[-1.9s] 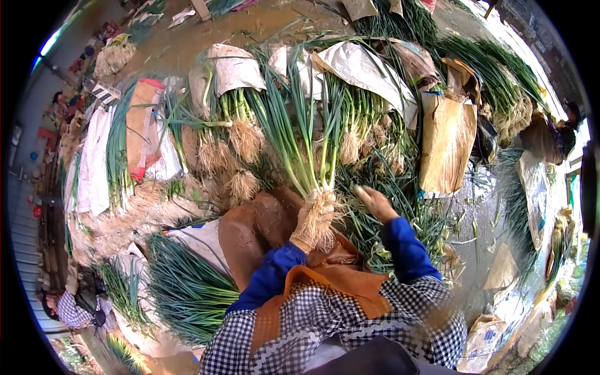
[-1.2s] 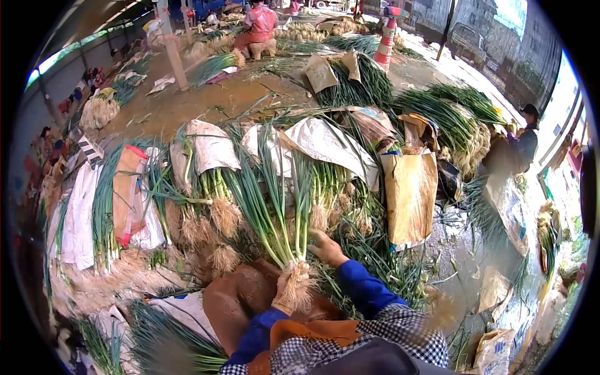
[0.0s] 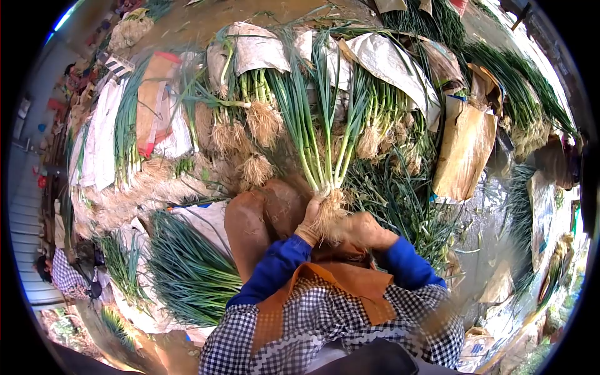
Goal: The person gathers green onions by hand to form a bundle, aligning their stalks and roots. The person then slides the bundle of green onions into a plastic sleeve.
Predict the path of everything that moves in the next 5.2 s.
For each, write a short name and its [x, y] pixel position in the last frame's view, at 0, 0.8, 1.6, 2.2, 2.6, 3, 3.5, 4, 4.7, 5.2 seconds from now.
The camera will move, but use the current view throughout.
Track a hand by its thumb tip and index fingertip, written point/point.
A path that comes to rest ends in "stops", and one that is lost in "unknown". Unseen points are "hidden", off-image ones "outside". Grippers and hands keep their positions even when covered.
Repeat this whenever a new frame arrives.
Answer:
bunch of green onions: [323, 153] [322, 152] [324, 154] [326, 155] [325, 155] [331, 142] [306, 138] [336, 159] stops
left hand: [326, 188]/[337, 187] [326, 188]/[337, 188] [325, 187]/[334, 185] [331, 188]/[338, 187] [340, 194]/[341, 188] [337, 185]/[347, 182] [319, 191]/[332, 174] [348, 202]/[357, 198] [346, 205]/[346, 194] [346, 202]/[350, 197]
right hand: [342, 230]/[343, 229] [342, 179]/[344, 172] [469, 195]/[465, 196] [355, 251]/[351, 252] [337, 183]/[338, 179] [374, 227]/[375, 237] [385, 142]/[379, 149] [381, 184]/[379, 199] [355, 204]/[352, 203] [369, 188]/[369, 196]

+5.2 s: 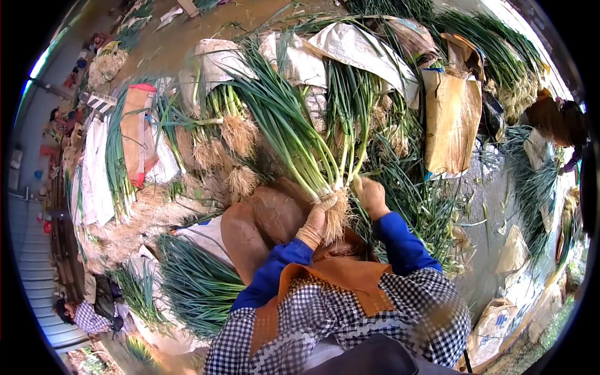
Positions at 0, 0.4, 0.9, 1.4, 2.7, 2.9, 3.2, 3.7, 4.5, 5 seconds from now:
left hand: [333, 197]/[337, 191] [338, 197]/[341, 188] [336, 196]/[340, 192] [333, 199]/[336, 194] [330, 192]/[335, 187] [329, 192]/[334, 185] [327, 192]/[335, 187] [332, 192]/[336, 188] [324, 189]/[333, 185] [319, 195]/[326, 192]
right hand: [354, 178]/[357, 187] [356, 149]/[364, 153] [352, 230]/[351, 229] [350, 139]/[343, 133] [373, 231]/[375, 227] [350, 188]/[356, 175] [349, 244]/[349, 246] [335, 225]/[341, 225] [345, 194]/[338, 196] [363, 172]/[361, 170]

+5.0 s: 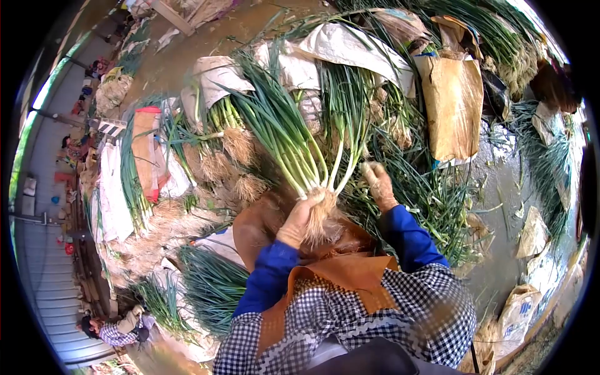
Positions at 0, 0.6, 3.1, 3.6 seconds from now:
bunch of green onions: [312, 155] [168, 203] [156, 343] [254, 320]
left hand: [320, 195]/[328, 191] [122, 252]/[123, 225] [151, 366]/[145, 366] [272, 316]/[273, 321]
right hand: [364, 167]/[363, 167] [391, 206]/[382, 198] [320, 183]/[325, 176] [325, 180]/[328, 174]

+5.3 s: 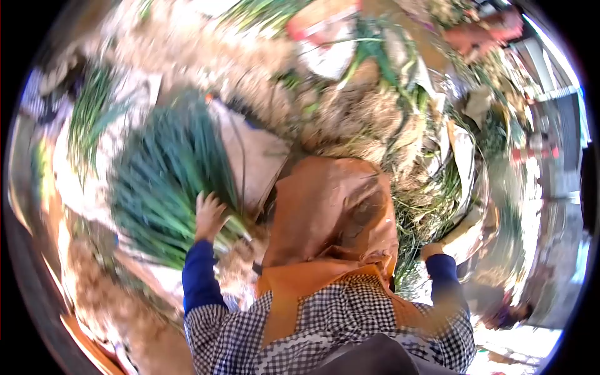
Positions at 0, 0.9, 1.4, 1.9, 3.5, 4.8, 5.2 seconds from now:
white woven sack: [412, 66] [412, 66] [454, 81] [464, 123] [500, 200] [452, 275] [452, 275]
large armful of untrimmed green onions: hidden [404, 117] [471, 122] [450, 184] [463, 187] stops
small handful of green onions: hidden [399, 94] [399, 94] [399, 94] [418, 206] [477, 203] [423, 214]
left hand: [227, 217]/[226, 205] [379, 118]/[366, 108] [465, 137]/[464, 130] [400, 192]/[398, 176] [411, 187]/[408, 179] [413, 218]/[414, 214] [400, 232]/[398, 233]
right hand: [418, 254]/[420, 251] [383, 140]/[405, 139] [482, 156]/[483, 147] [459, 228]/[462, 225] [540, 248]/[540, 250] [469, 218]/[465, 215] [416, 217]/[409, 215]

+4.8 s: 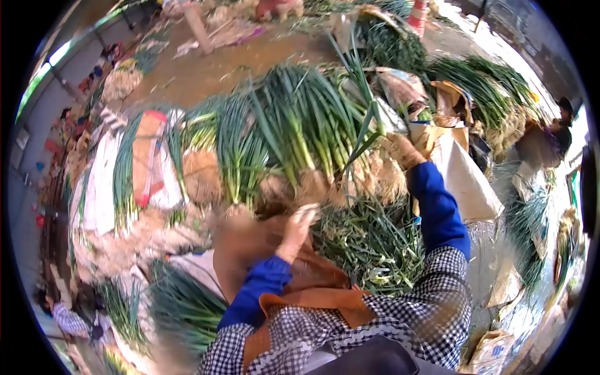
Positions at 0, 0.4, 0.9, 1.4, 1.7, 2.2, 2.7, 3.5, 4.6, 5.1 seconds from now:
small handful of green onions: [369, 117] [322, 195] [300, 194] [310, 197] [301, 199] [307, 195] [299, 198] [235, 173] [296, 198] [300, 194]
left hand: [311, 211]/[315, 205] [324, 229]/[329, 228] [294, 222]/[304, 228] [311, 233]/[317, 239] [298, 228]/[302, 240] [308, 239]/[312, 242] [299, 233]/[309, 233] [262, 198]/[267, 200] [307, 231]/[312, 232] [313, 234]/[311, 232]
right hand: [385, 135]/[380, 138] [320, 203]/[319, 206] [355, 242]/[363, 241] [314, 221]/[325, 228] [336, 244]/[342, 244] [304, 218]/[309, 225] [342, 227]/[345, 219] [322, 164]/[332, 163] [318, 235]/[327, 239] [292, 232]/[295, 221]

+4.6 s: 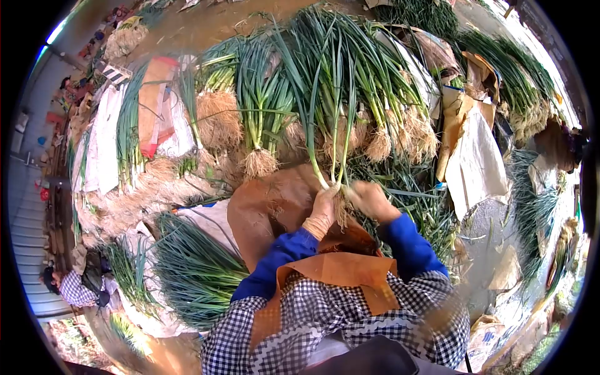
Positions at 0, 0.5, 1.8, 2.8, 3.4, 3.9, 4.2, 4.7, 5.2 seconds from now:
small handful of green onions: [330, 145] [333, 142] [327, 146] [343, 153] [334, 146] [339, 149] [337, 149] [334, 147] [337, 142]
left hand: [337, 183]/[341, 184] [342, 187]/[339, 184] [327, 182]/[333, 186] [364, 196]/[367, 195] [339, 184]/[347, 182] [348, 191]/[353, 191] [340, 190]/[349, 189] [337, 189]/[346, 186] [340, 194]/[350, 184]
right hand: [352, 188]/[359, 193] [322, 183]/[325, 171] [342, 172]/[340, 172] [361, 172]/[355, 168] [378, 193]/[378, 193] [361, 146]/[349, 149] [360, 146]/[345, 149] [367, 161]/[372, 158] [413, 185]/[414, 188]

